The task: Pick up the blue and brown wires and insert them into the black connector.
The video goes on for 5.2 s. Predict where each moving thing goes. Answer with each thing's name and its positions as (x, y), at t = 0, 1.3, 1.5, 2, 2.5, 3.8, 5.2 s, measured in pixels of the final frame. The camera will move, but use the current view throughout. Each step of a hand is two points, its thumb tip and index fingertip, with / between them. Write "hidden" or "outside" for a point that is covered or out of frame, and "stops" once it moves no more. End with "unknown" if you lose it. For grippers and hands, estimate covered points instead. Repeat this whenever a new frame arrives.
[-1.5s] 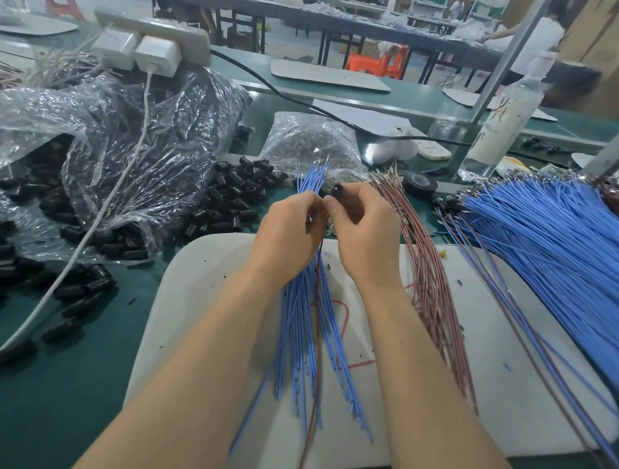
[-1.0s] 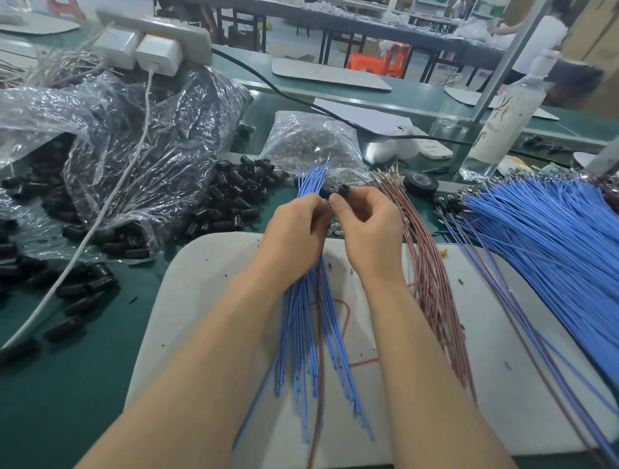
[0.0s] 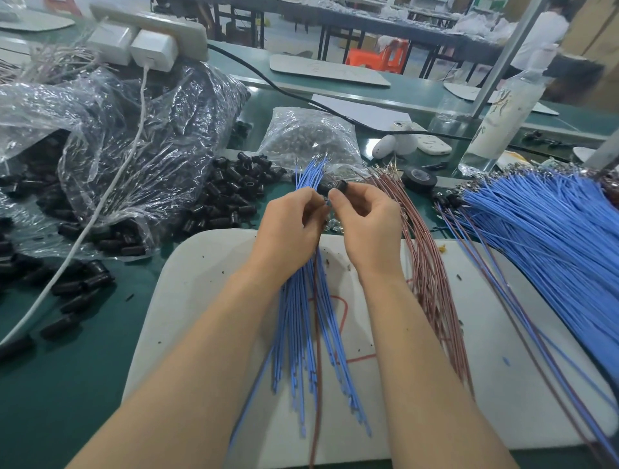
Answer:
black connector: (339, 186) (333, 192) (327, 196) (313, 194) (316, 202) (332, 196) (334, 198)
blue wire: (275, 338) (271, 322) (274, 332) (281, 323) stops
left hand: (325, 205)/(323, 213) (316, 214)/(321, 218) (328, 211)/(332, 186) (314, 201)/(317, 191) (315, 209)/(321, 198) (335, 207)/(340, 195) (337, 208)/(342, 195)
right hand: (337, 190)/(337, 188) (331, 195)/(333, 191) (327, 199)/(330, 197) (352, 211)/(346, 206) (332, 219)/(334, 218) (332, 211)/(322, 210) (333, 209)/(328, 206)

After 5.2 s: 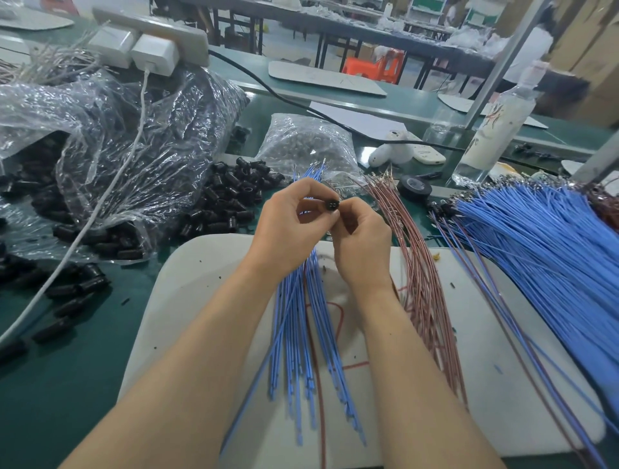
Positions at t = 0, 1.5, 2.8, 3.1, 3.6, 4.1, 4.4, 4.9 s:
black connector: (332, 205) (317, 200) (319, 206) (320, 205) (319, 201) (319, 209) (324, 205) (317, 208)
small clear bulb with wire leads: hidden (352, 210) (349, 206) (331, 209) (332, 210) (332, 210) (336, 210) (326, 206)
left hand: (334, 215)/(340, 202) (320, 207)/(326, 197) (321, 212)/(329, 202) (321, 216)/(326, 200) (315, 213)/(318, 215) (306, 215)/(315, 213) (314, 217)/(325, 211) (307, 211)/(315, 211)
right hand: (330, 215)/(326, 212) (378, 230)/(365, 220) (355, 198)/(353, 196) (320, 211)/(321, 203) (314, 202)/(323, 205) (314, 214)/(320, 205) (317, 209)/(325, 205) (333, 206)/(327, 201)

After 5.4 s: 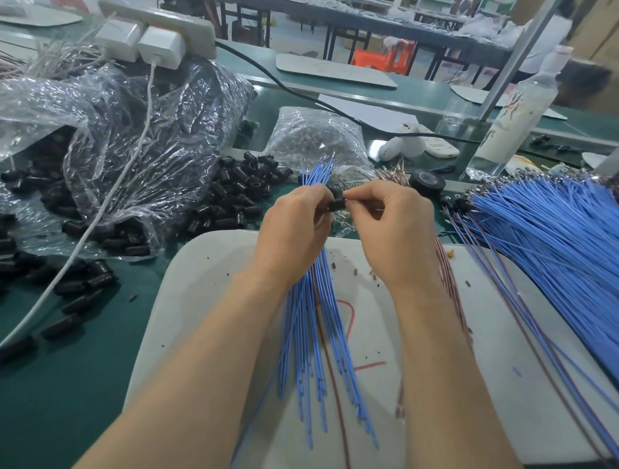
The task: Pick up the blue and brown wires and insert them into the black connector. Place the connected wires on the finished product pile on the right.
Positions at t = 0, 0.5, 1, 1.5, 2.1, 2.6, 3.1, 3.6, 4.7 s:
black connector: (337, 204) (341, 223) (340, 215) (340, 217) (347, 181) (472, 69) hidden hidden hidden
blue wire: (287, 338) (269, 342) (267, 337) (266, 338) (282, 325) (555, 208) (580, 377) hidden hidden
brown wire: (327, 343) (306, 357) (303, 353) (305, 354) (317, 334) outside hidden hidden hidden
small clear bulb with wire leads: (345, 200) (349, 218) hidden hidden hidden hidden hidden hidden hidden
left hand: (327, 210)/(332, 206) (338, 227)/(344, 221) (340, 221)/(342, 220) (341, 222)/(341, 223) (353, 192)/(354, 188) (494, 75)/(480, 84) (502, 222)/(510, 224) (268, 151)/(276, 144) (318, 194)/(314, 194)
right hand: (352, 198)/(342, 190) (355, 221)/(347, 214) (351, 207)/(349, 200) (347, 209)/(345, 208) (357, 176)/(338, 181) (567, 225)/(538, 233) (513, 262)/(524, 255) (305, 217)/(311, 213) (328, 194)/(323, 196)

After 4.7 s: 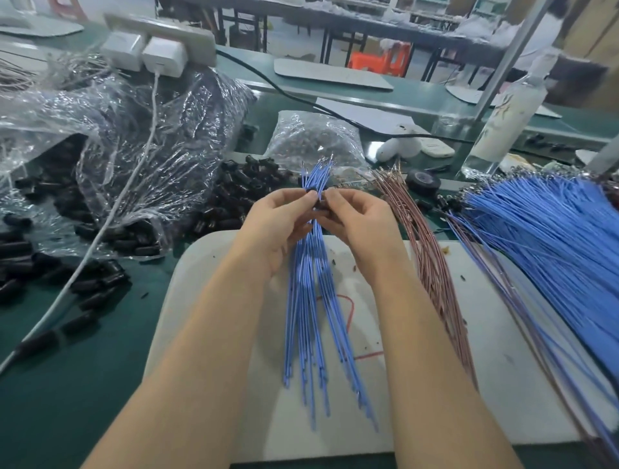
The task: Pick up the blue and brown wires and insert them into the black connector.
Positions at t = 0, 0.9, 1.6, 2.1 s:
black connector: (320, 197) (280, 182) (329, 197) (324, 203)
blue wire: hidden hidden (429, 192) (440, 174)
left hand: (317, 194)/(313, 194) (280, 180)/(279, 180) (327, 203)/(332, 198) (316, 206)/(323, 199)
right hand: (327, 194)/(322, 196) (310, 231)/(318, 251) (344, 195)/(337, 197) (367, 179)/(357, 183)

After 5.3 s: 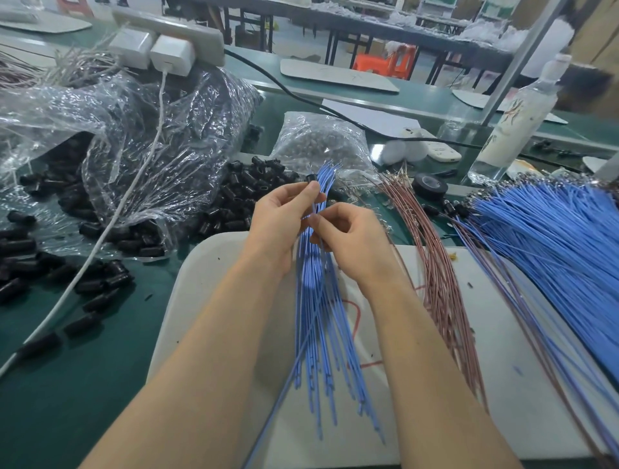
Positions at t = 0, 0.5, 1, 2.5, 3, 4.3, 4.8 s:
black connector: (313, 184) (318, 186) (323, 188) (362, 214) (346, 212) (312, 171) (317, 178)
blue wire: (306, 343) (309, 342) (312, 342) (320, 347) (310, 341) (298, 341) (303, 347)
brown wire: hidden hidden hidden (381, 189) (398, 188) (313, 259) (303, 319)

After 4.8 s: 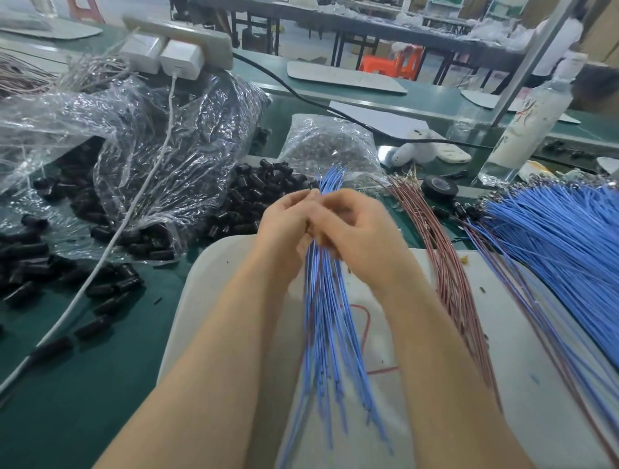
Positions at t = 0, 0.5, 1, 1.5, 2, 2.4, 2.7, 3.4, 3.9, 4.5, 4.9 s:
black connector: (326, 181) (331, 187) (328, 183) (328, 185) (346, 193) (352, 200) (356, 206) (341, 198) stops
blue wire: (312, 353) (319, 350) (318, 352) (312, 352) (306, 352) (306, 351) (308, 346) (304, 342) (309, 334) stops
brown wire: (312, 324) (315, 330) (318, 337) (329, 342) (327, 342) (329, 344) (329, 346) (326, 340) (326, 332) (327, 335) (329, 339)
left hand: (315, 203)/(319, 197) (332, 194)/(332, 190) (328, 191)/(328, 188) (328, 191)/(329, 189) (342, 206)/(349, 193) (346, 214)/(355, 201) (350, 219)/(364, 202) (338, 210)/(348, 195) (338, 203)/(347, 188) stops
right hand: (302, 212)/(303, 220) (329, 233)/(327, 243) (331, 242)/(327, 255) (319, 251)/(323, 261) (350, 220)/(337, 217) (354, 218)/(343, 215) (355, 216)/(342, 210) (397, 221)/(392, 205) (401, 214)/(395, 192) (378, 192)/(368, 182) (375, 199)/(369, 193)

